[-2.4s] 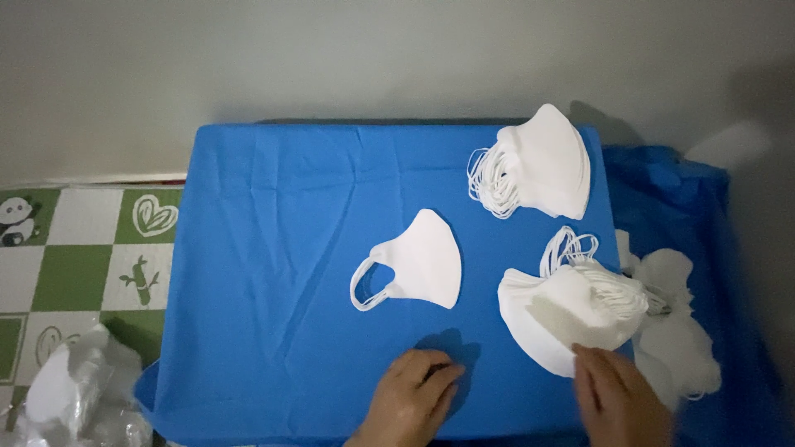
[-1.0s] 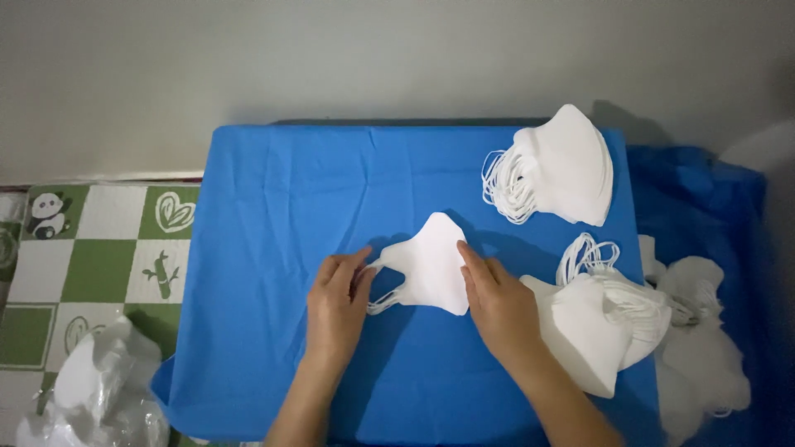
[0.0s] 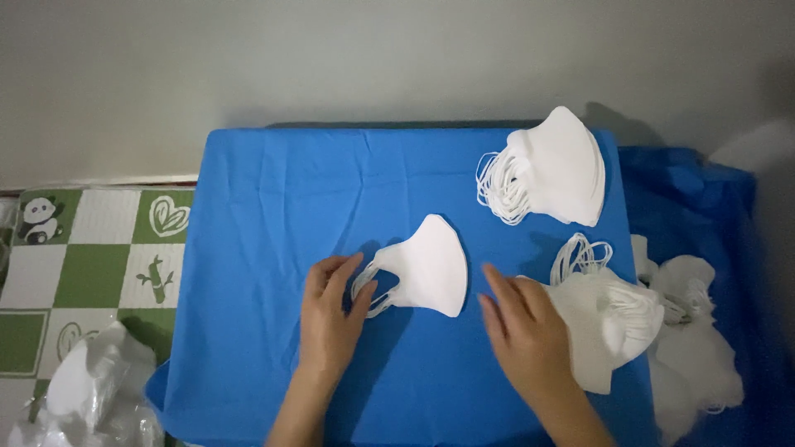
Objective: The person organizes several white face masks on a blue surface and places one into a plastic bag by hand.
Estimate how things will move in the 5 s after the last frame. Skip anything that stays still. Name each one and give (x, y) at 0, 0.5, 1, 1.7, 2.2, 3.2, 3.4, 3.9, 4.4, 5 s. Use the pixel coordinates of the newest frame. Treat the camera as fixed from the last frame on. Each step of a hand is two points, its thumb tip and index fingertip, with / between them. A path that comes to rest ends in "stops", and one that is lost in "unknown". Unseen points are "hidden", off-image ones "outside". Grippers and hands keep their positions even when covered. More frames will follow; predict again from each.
white face mask: hidden (563, 322) (589, 320) (440, 275) (426, 267) (428, 268) (428, 268) (428, 268) (428, 268) hidden
white face mask: hidden hidden hidden hidden hidden (561, 319) (561, 319) (574, 332) (460, 391) (425, 272)
left hand: (371, 285)/(359, 255) (444, 385)/(451, 357) (444, 385)/(451, 356) (367, 290)/(367, 260) (364, 279)/(364, 257) (396, 355)/(398, 324) (436, 386)/(437, 361) (442, 390)/(448, 373) (439, 390)/(436, 350) (366, 274)/(367, 256)
right hand: (482, 304)/(488, 268) (540, 379)/(556, 335) (592, 375)/(594, 349) (478, 290)/(482, 246) (461, 276)/(454, 247) (542, 360)/(561, 314) (538, 392)/(567, 335) (571, 404)/(570, 364) (497, 408)/(498, 395) (460, 280)/(456, 249)

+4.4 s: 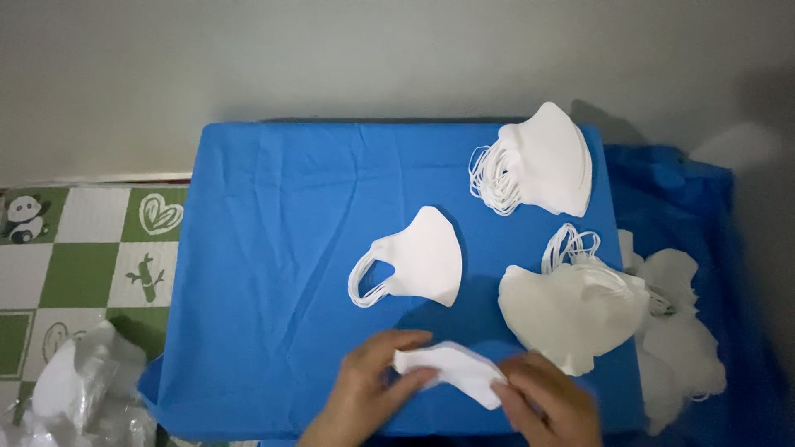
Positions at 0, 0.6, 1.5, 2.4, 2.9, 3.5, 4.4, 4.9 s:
white face mask: (457, 370) (422, 255) (415, 252) (420, 267) (420, 267) (420, 267) hidden hidden
white face mask: hidden hidden hidden (559, 305) (572, 315) (456, 296) (419, 258) (418, 258)
left hand: (435, 373)/(432, 335) (363, 263)/(364, 246) (363, 271)/(365, 251) (416, 348)/(417, 324) (419, 351)/(424, 327) (378, 313)/(382, 299) (359, 270)/(355, 250) (363, 270)/(362, 255)
right hand: (492, 391)/(493, 380) (454, 268)/(451, 238) (452, 268)/(444, 244) (536, 369)/(546, 320) (553, 375)/(555, 339) (497, 316)/(499, 274) (450, 266)/(446, 240) (451, 268)/(444, 245)

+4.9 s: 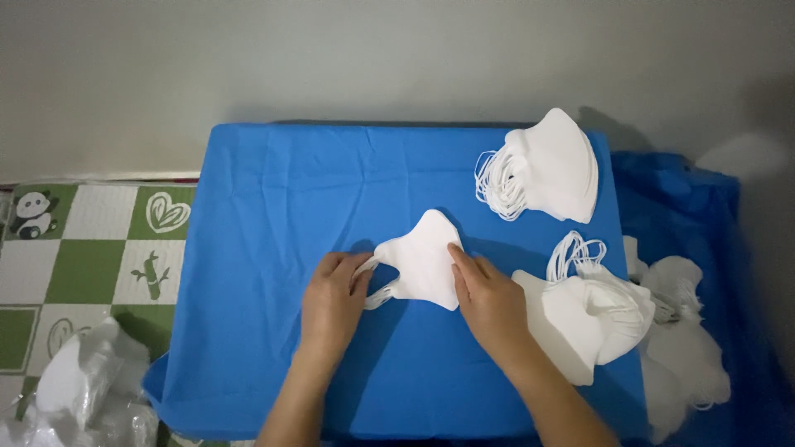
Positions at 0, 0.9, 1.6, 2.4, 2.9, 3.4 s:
white face mask: hidden (562, 313) (561, 345) (429, 258) (424, 259) (423, 261)
left hand: (368, 272)/(368, 257) (432, 372)/(434, 347) (451, 366)/(432, 308) (364, 267)/(366, 249) (367, 275)/(367, 252) (372, 271)/(368, 251)
right hand: (456, 272)/(449, 248) (531, 371)/(548, 324) (585, 416)/(592, 385) (464, 264)/(461, 234) (459, 271)/(449, 246) (461, 274)/(448, 248)

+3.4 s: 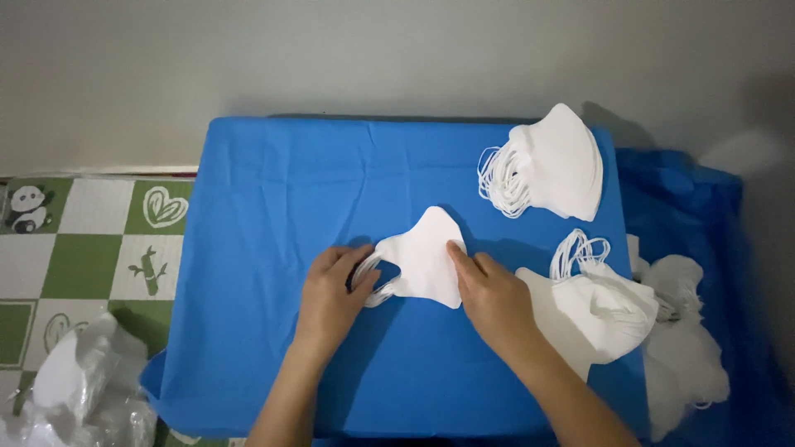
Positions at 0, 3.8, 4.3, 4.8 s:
left hand: (373, 268)/(369, 248) (364, 250)/(364, 240) (366, 250)/(366, 239) (369, 258)/(368, 245)

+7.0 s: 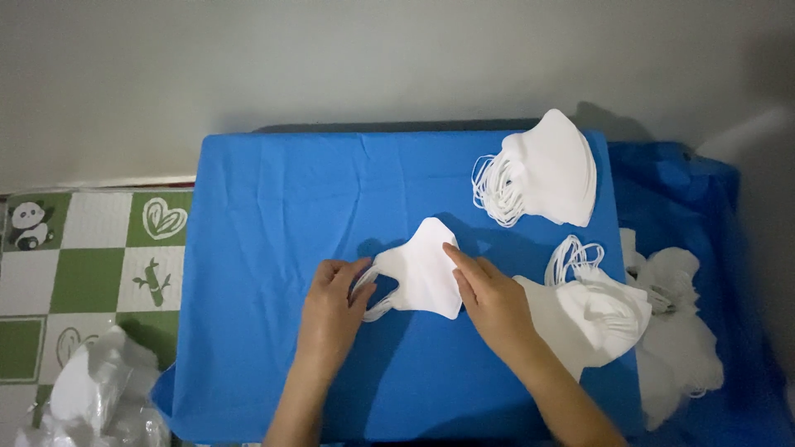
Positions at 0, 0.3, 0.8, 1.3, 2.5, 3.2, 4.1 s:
white face mask: hidden hidden hidden (563, 318) (582, 333) (503, 351) (428, 267)
left hand: (370, 285)/(366, 264) (366, 287)/(369, 267) (374, 291)/(359, 260) (362, 296)/(352, 267) (402, 324)/(386, 282) (443, 360)/(445, 351) (371, 277)/(369, 274)
right hand: (459, 277)/(446, 246) (461, 281)/(442, 257) (466, 301)/(461, 262) (521, 367)/(536, 316) (605, 377)/(600, 350) (545, 359)/(541, 342) (459, 276)/(454, 246)

